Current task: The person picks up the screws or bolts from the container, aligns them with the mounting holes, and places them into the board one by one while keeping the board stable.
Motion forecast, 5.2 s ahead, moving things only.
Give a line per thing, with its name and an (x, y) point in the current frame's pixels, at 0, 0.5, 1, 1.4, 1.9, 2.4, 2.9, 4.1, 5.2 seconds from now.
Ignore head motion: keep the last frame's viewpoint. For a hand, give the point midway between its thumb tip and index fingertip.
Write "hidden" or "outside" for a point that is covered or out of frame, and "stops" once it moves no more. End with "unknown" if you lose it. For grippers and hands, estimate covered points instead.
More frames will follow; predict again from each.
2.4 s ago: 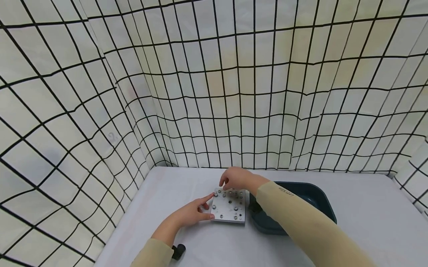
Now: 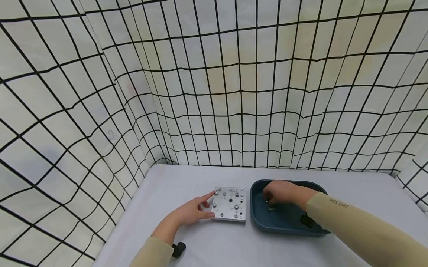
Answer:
small silver screw: (267, 202) (267, 199) (268, 196) (269, 193) (263, 186) (250, 184) (239, 185) (230, 191) (230, 191)
right hand: (258, 202) (258, 201) (259, 199) (259, 192) (253, 185) (240, 182) (228, 183) (221, 190) (223, 185)

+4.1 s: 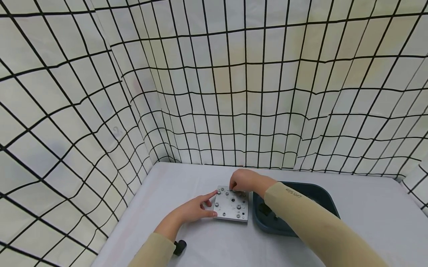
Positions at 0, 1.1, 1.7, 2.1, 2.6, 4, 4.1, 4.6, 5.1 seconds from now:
small silver screw: (276, 217) (276, 217) (276, 217) (276, 217) (277, 216) (276, 207) (276, 205) (271, 197) (265, 191)
right hand: (224, 190) (226, 185) (251, 193) (263, 203) (267, 213) (266, 208) (266, 206) (262, 197) (255, 190)

